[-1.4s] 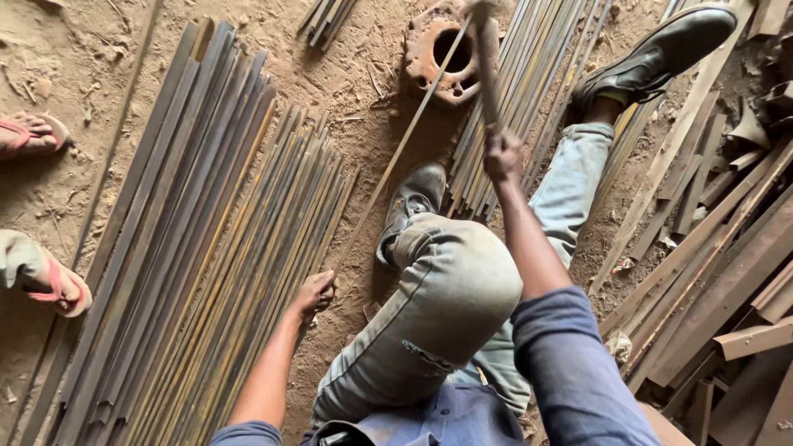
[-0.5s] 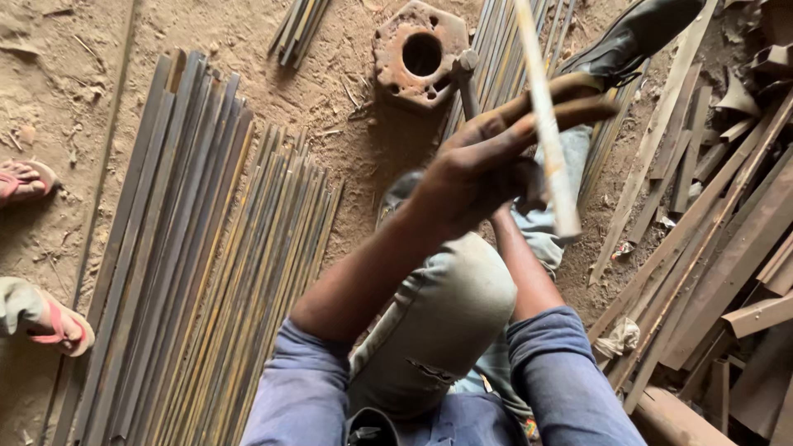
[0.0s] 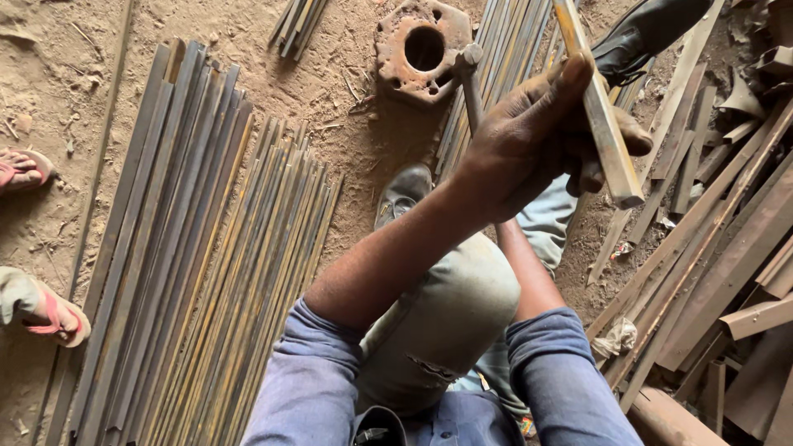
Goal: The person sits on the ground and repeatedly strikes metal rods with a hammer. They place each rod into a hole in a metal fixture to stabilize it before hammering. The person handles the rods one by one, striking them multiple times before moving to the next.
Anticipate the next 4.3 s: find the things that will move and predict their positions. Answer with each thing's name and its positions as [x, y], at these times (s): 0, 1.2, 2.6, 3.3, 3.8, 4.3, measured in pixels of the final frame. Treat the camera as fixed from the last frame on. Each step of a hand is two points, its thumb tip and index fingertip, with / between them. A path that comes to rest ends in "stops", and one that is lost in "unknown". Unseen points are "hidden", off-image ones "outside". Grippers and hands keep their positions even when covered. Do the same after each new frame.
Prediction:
hammer: [472, 97] [491, 87] [487, 112] [454, 112] [459, 118] [476, 85]
thin square metal rod: [585, 68] [404, 94] [408, 75] [590, 37] [620, 18] [505, 55]
left hand: [565, 71]/[609, 112] [360, 192]/[360, 208] [375, 167]/[373, 151] [576, 106]/[633, 87] [616, 47]/[663, 87] [475, 86]/[514, 108]
right hand: [480, 166]/[481, 190] [503, 148]/[491, 168] [492, 157]/[488, 181] [482, 174]/[478, 189] [481, 177]/[476, 188] [482, 176]/[472, 190]

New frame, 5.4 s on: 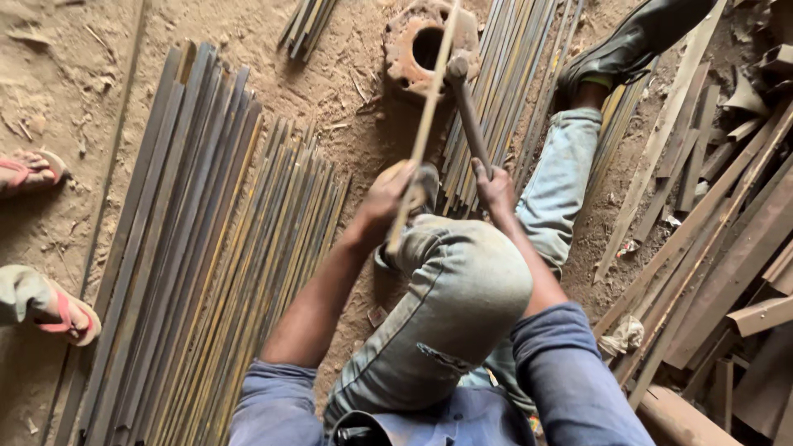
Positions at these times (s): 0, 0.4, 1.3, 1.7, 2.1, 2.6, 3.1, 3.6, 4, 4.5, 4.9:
hammer: [468, 114] [470, 106] [492, 93] [528, 53] [481, 92] [473, 105] [471, 103] [501, 104] [534, 44] [496, 112] [489, 112]
thin square metal rod: [434, 97] [595, 26] [434, 71] [415, 113] [422, 103] [580, 58] [602, 51] [413, 90] [389, 143] [395, 120] hidden
left hand: [408, 174]/[418, 185] [587, 89]/[619, 118] [411, 158]/[412, 179] [378, 237]/[377, 243] [381, 222]/[382, 229] [583, 110]/[606, 140] [583, 85]/[614, 101] [362, 211]/[365, 222] [299, 326]/[300, 327] [309, 277]/[309, 277] [503, 82]/[502, 79]
right hand: [476, 158]/[480, 180] [482, 168]/[479, 185] [499, 152]/[484, 175] [505, 115]/[494, 123] [484, 138]/[486, 165] [485, 164]/[482, 181] [486, 164]/[480, 182] [514, 160]/[497, 182] [516, 107]/[508, 120] [498, 151]/[480, 174] [527, 88]/[504, 73]

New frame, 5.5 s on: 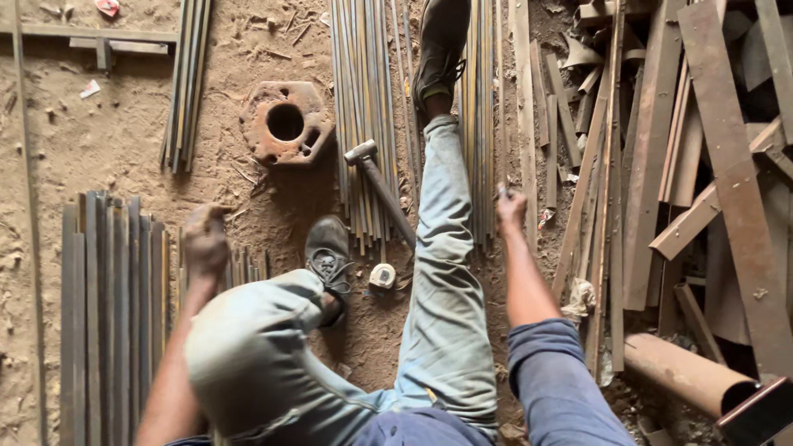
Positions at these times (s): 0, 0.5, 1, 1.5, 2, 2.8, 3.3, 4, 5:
hammer: [382, 190] [382, 190] [382, 190] [364, 201] [375, 219] [384, 240] [383, 234] [341, 118] [342, 169]
thin square metal rod: hidden hidden hidden [181, 128] [263, 148] [268, 97] [302, 95] [297, 154] [296, 186]
left hand: [215, 207]/[226, 208] [190, 187]/[183, 187] [213, 134]/[196, 118] [192, 158]/[192, 159] [285, 254]/[280, 245] [284, 133]/[320, 136] [303, 124]/[339, 115] [303, 238]/[311, 251] [303, 302]/[313, 314]
right hand: [500, 180]/[496, 195] [493, 149]/[497, 136] [398, 216]/[395, 197] [375, 237]/[367, 218] [375, 232]/[386, 207] [389, 233]/[382, 229] [393, 230]/[385, 257] [346, 172]/[345, 163] [365, 198]/[371, 194]

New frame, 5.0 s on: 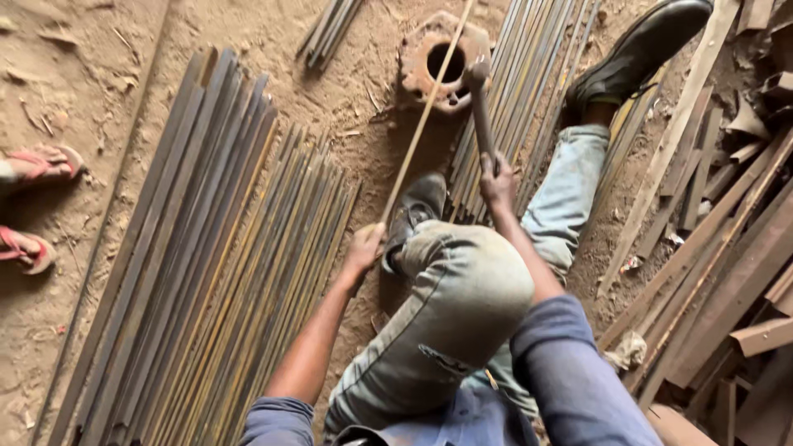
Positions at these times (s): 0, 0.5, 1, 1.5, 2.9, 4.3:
hammer: [482, 115] [476, 126] [486, 115] [596, 61] [487, 147] [510, 53]
thin square metal rod: [426, 111] [617, 90] [546, 80] [436, 75] [592, 4] [403, 142]
left hand: [382, 225]/[385, 239] [609, 177]/[650, 190] [522, 148]/[549, 153] [402, 159]/[406, 173] outside [330, 297]/[334, 299]
right hand: [484, 154]/[487, 153] [488, 174]/[489, 172] [486, 170]/[480, 185] [569, 122]/[551, 116] [495, 163]/[487, 185] [509, 101]/[491, 110]

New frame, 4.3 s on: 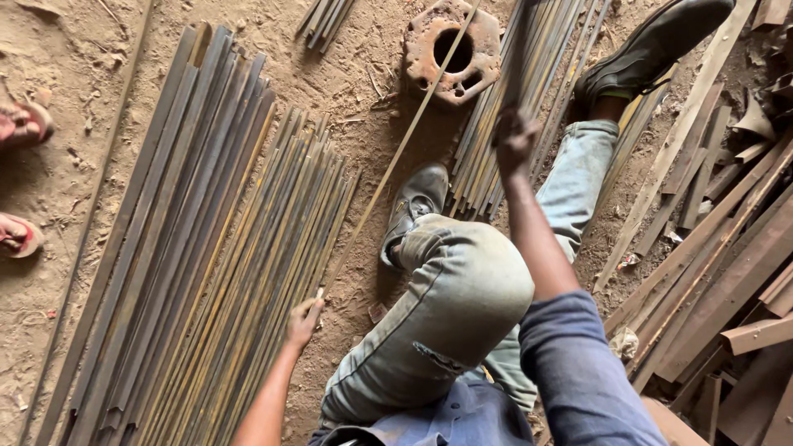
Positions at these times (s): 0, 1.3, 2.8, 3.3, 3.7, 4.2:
hammer: [519, 56] [480, 114] [485, 119] [484, 120] [515, 122] [505, 77]
thin square metal rod: [404, 141] [729, 50] [724, 13] [697, 24] [460, 83] [456, 67]
left hand: [323, 298]/[328, 300] [700, 96]/[761, 75] [696, 75]/[743, 80] [675, 81]/[718, 92] [418, 179]/[420, 197] [429, 138]/[424, 147]
right hand: [516, 107]/[496, 115] [488, 178]/[490, 178] [484, 188]/[493, 178] [482, 187]/[493, 178] [515, 173]/[502, 195] [503, 139]/[494, 149]

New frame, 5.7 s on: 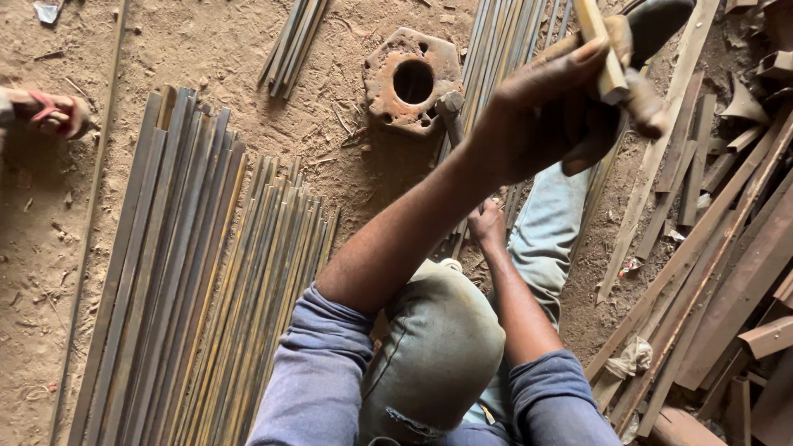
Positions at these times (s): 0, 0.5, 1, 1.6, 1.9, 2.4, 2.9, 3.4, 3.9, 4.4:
hammer: [455, 134] [458, 135] [487, 122] [461, 97] [455, 141] [452, 142] [450, 143] [458, 140] [482, 138] [536, 81]
thin square metal rod: [595, 31] [587, 12] [407, 106] [407, 122] [420, 116] [574, 72] [567, 53] [564, 76] [418, 106] [398, 156]
left hand: [582, 51]/[616, 64] [578, 26]/[608, 81] [379, 217]/[381, 233] [382, 234]/[384, 246] [409, 205]/[418, 214] [557, 120]/[617, 80] [557, 94]/[599, 140] [558, 106]/[602, 147] [399, 178]/[402, 198] [353, 299]/[358, 309]
right hand: [470, 197]/[475, 205] [470, 197]/[476, 207] [497, 186]/[484, 202] [445, 163]/[459, 171] [453, 200]/[473, 193] [455, 208]/[470, 199] [455, 210]/[468, 202] [453, 208]/[465, 201] [462, 210]/[476, 214] [473, 129]/[480, 137]

